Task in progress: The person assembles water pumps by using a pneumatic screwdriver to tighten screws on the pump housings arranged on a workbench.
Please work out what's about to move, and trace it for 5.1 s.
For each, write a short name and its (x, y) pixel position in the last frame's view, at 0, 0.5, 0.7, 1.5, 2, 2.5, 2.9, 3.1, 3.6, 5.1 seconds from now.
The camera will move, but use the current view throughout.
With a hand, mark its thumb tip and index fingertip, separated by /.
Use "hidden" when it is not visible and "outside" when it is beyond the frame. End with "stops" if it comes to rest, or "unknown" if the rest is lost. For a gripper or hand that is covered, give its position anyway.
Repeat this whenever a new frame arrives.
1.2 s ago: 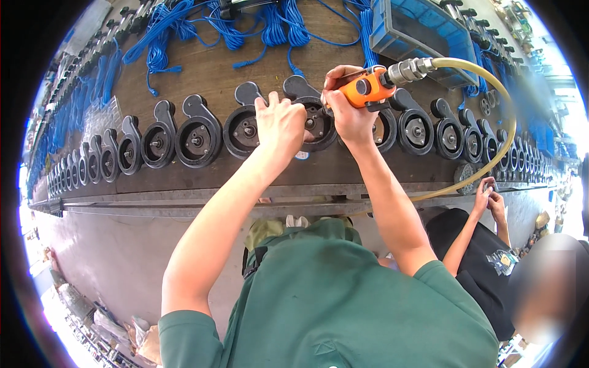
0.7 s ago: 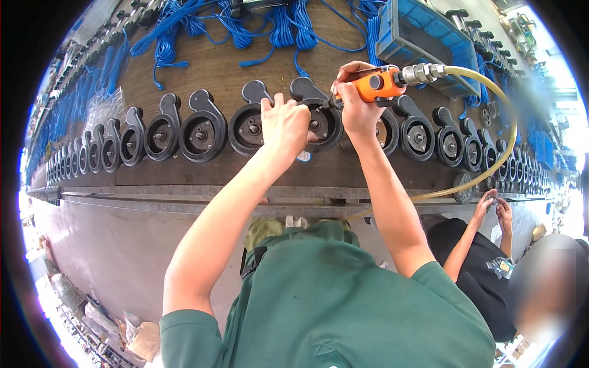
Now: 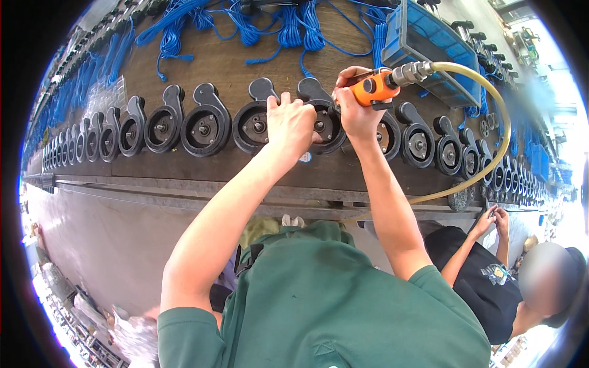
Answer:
orange pneumatic screwdriver with air hose: (374, 88) (384, 86) (384, 87) (355, 75) (388, 110) (382, 113) (371, 115) (384, 111) (364, 97) (331, 101)
left hand: (314, 138)/(305, 124) (315, 137)/(305, 124) (314, 137)/(304, 124) (315, 136)/(304, 124) (314, 136)/(303, 123) (314, 135)/(302, 123) (315, 135)/(304, 120) (319, 152)/(307, 146) (318, 135)/(315, 145) (320, 136)/(319, 149)
right hand: (337, 87)/(350, 74) (348, 81)/(356, 71) (347, 82)/(357, 72) (322, 82)/(326, 72) (349, 109)/(358, 98) (342, 112)/(353, 100) (335, 117)/(343, 101) (341, 108)/(349, 92) (321, 98)/(328, 83) (295, 111)/(299, 100)

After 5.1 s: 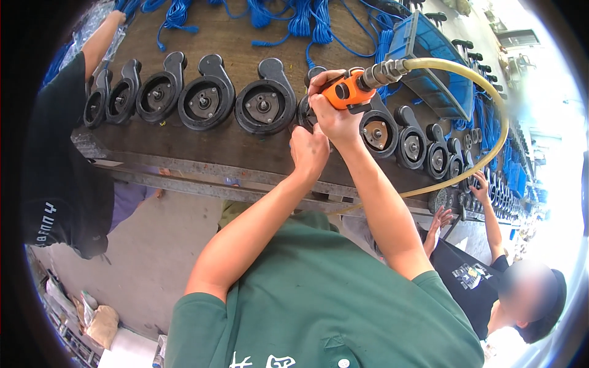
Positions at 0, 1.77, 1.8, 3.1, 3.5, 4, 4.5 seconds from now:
orange pneumatic screwdriver with air hose: (348, 91) (396, 104) (396, 107) (446, 173) (449, 178) (448, 155) (428, 140)
left hand: (319, 126)/(315, 139) (311, 114)/(305, 129) (311, 114)/(305, 129) (346, 179)/(345, 176) (363, 138)/(370, 122) (361, 145)/(369, 118) (363, 146)/(358, 122)
right hand: (311, 95)/(316, 84) (357, 94)/(367, 77) (357, 97)/(367, 81) (423, 143)/(442, 132) (431, 161)/(442, 152) (429, 141)/(438, 131) (404, 130)/(413, 120)

